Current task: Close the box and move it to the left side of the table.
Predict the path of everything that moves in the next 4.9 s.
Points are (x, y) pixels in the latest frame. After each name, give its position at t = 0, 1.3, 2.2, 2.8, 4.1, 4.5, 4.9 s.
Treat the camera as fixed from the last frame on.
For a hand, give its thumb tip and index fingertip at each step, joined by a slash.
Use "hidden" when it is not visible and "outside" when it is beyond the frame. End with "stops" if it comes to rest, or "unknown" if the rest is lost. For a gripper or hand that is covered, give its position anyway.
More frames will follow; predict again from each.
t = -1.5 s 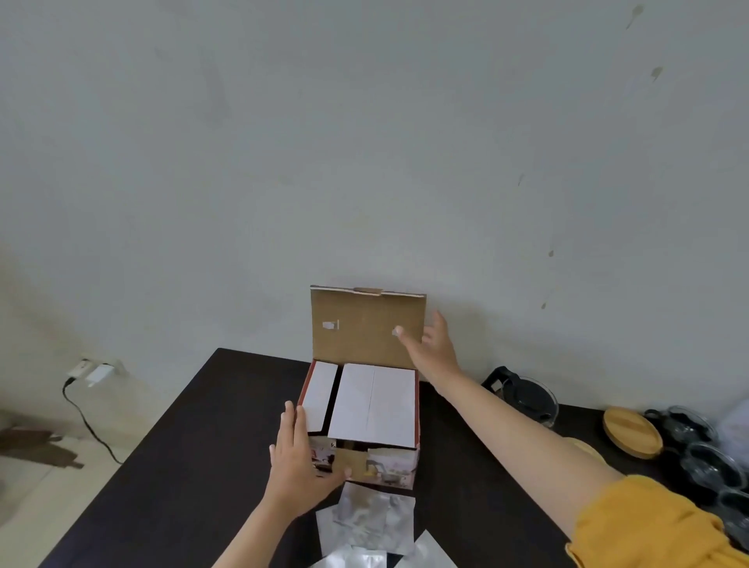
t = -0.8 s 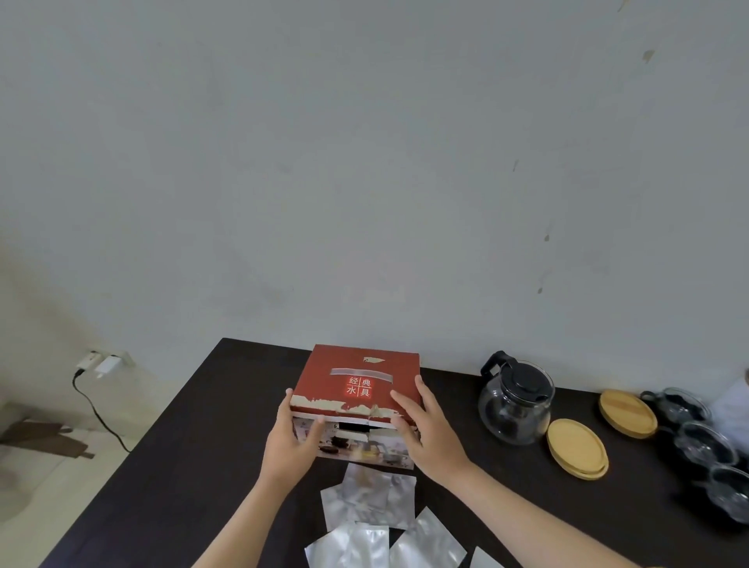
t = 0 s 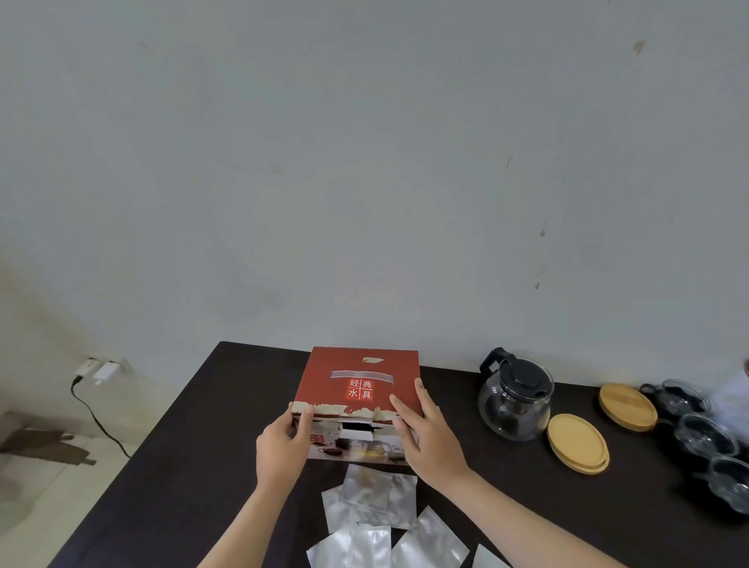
left hand: (308, 407)/(312, 430) (309, 410)/(300, 409) (308, 422)/(302, 420) (313, 415)/(302, 422) (308, 413)/(305, 424) (310, 413)/(304, 423) (338, 413)/(328, 421)

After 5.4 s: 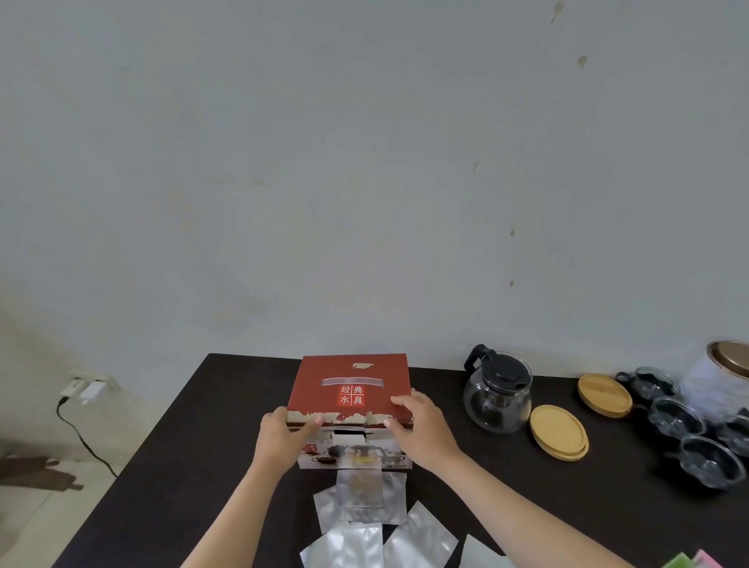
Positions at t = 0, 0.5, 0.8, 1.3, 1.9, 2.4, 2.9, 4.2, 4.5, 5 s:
left hand: (322, 418)/(302, 419) (295, 424)/(295, 429) (295, 422)/(299, 428) (326, 429)/(295, 417) (323, 430)/(291, 419) (326, 431)/(313, 431) (322, 433)/(313, 439) (308, 419)/(292, 428) (309, 417)/(288, 406) (308, 416)/(285, 406)
right hand: (385, 418)/(391, 394) (389, 422)/(393, 400) (387, 421)/(392, 399) (387, 420)/(393, 398) (387, 421)/(393, 399) (388, 421)/(394, 398) (387, 420)/(394, 398) (386, 421)/(403, 385) (378, 431)/(374, 413) (362, 449)/(360, 440)

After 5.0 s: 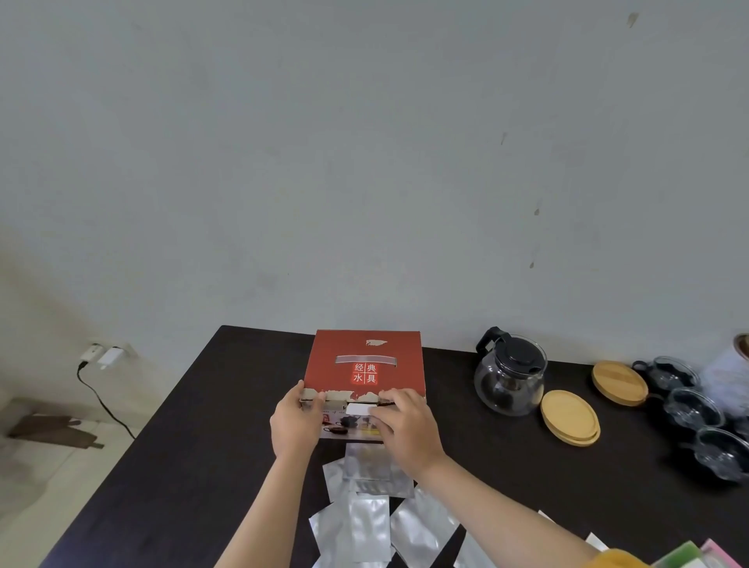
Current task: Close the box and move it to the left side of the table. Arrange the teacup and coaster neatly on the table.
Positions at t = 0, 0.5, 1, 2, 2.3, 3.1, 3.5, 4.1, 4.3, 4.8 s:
red cardboard tea set box: (365, 385) (363, 385) (415, 363) (418, 350) stops
round wooden coaster: (570, 416) (570, 416) (570, 416) (577, 408) (565, 411) (629, 436) stops
round wooden coaster: (620, 381) (620, 381) (620, 381) (620, 381) (620, 381) (620, 381) (618, 381) (558, 369) (553, 376) (554, 379)
left hand: (320, 390)/(297, 380) (320, 391)/(298, 382) (376, 365)/(365, 362) (505, 441)/(467, 429) (521, 443)/(476, 431) stops
right hand: (372, 424)/(371, 416) (369, 406)/(410, 365) (417, 383)/(458, 355) (547, 417)/(553, 398) (546, 426)/(576, 388) (618, 458)/(623, 409) (606, 396)/(618, 364) (543, 382)/(563, 354) (538, 385)/(554, 361) (642, 375)/(679, 360)

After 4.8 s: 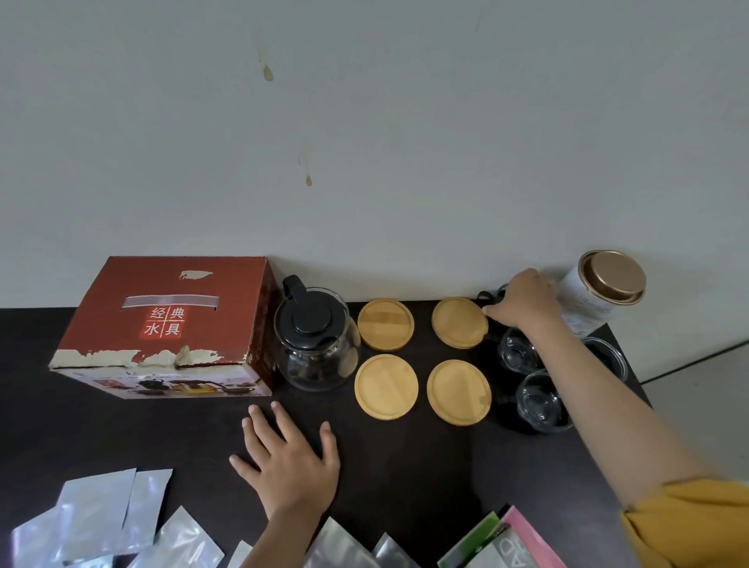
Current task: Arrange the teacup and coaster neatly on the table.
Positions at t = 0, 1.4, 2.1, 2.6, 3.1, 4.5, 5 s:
glass teacup with black handle: (515, 300) (393, 317) stops
glass teacup with black handle: (520, 351) (533, 349) (475, 315) (464, 313) stops
glass teacup with black handle: (543, 402) (543, 402) (543, 402) (543, 402) (543, 402) (392, 378) (391, 375)
glass teacup with black handle: (606, 360) (606, 360) (606, 360) (606, 360) (606, 360) (606, 360) (592, 366)
right hand: (483, 311)/(525, 286) (459, 347)/(487, 301) (469, 335)/(477, 287) (458, 335)/(471, 282) (516, 426)/(587, 420) (414, 391)/(462, 360) (552, 363)/(618, 394)

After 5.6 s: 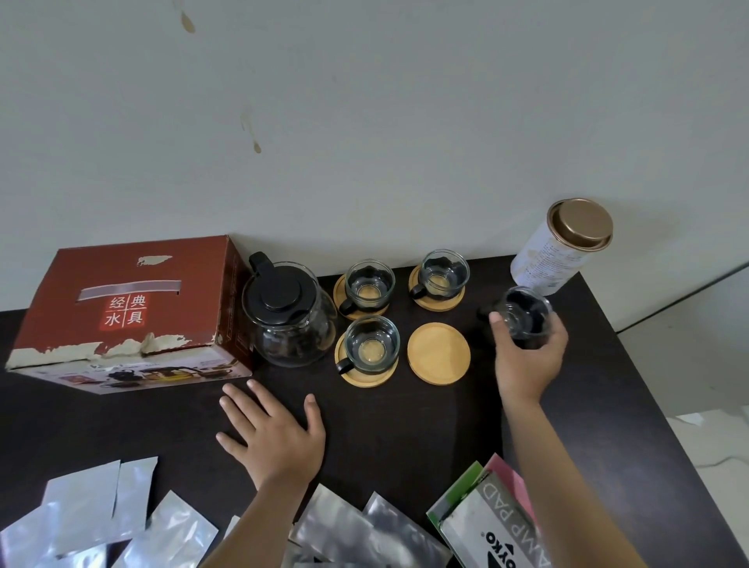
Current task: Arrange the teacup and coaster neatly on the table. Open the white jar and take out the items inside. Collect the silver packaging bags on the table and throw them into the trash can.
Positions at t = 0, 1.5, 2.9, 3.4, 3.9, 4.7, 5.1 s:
glass teacup with black handle: (523, 316) (444, 345) stops
white cylindrical jar: (554, 253) (554, 253) (520, 257) stops
round gold jar lid: (582, 223) (586, 222) (514, 337) (528, 336) stops
bunch of silver packaging bags: (173, 529) (173, 529) (173, 529) (173, 529) (173, 529) outside outside
left hand: (309, 401)/(253, 390) (540, 305)/(480, 261) (543, 273)/(505, 230) (558, 296)/(493, 257) (278, 541)/(229, 484) outside outside
right hand: (495, 314)/(546, 309) (583, 250)/(602, 234) (503, 347)/(542, 315) (511, 360)/(552, 325) outside/(347, 539) outside outside/(369, 539)

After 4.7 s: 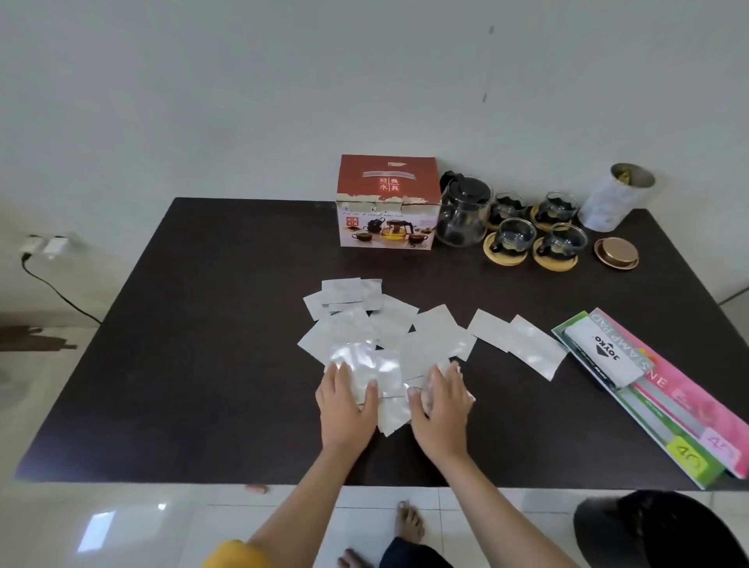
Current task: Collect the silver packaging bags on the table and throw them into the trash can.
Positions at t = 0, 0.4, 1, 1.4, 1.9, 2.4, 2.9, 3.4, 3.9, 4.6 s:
bunch of silver packaging bags: (384, 351) (395, 350) (399, 334) (387, 317) (379, 305) (380, 315) (383, 316) (380, 313) (377, 323) (378, 343)
left hand: (374, 382)/(348, 369) (343, 343)/(306, 334) (355, 308)/(346, 310) (360, 352)/(313, 330) (369, 335)/(329, 329) (413, 366)/(348, 327) (415, 375)/(345, 318) (405, 363)/(354, 325) (386, 350)/(334, 328) (360, 328)/(317, 305)
right hand: (410, 388)/(428, 369) (488, 348)/(513, 340) (393, 385)/(426, 353) (407, 317)/(425, 300) (399, 302)/(407, 291) (374, 305)/(368, 296) (396, 319)/(419, 297) (394, 312)/(401, 302) (366, 311)/(383, 278) (381, 334)/(418, 294)

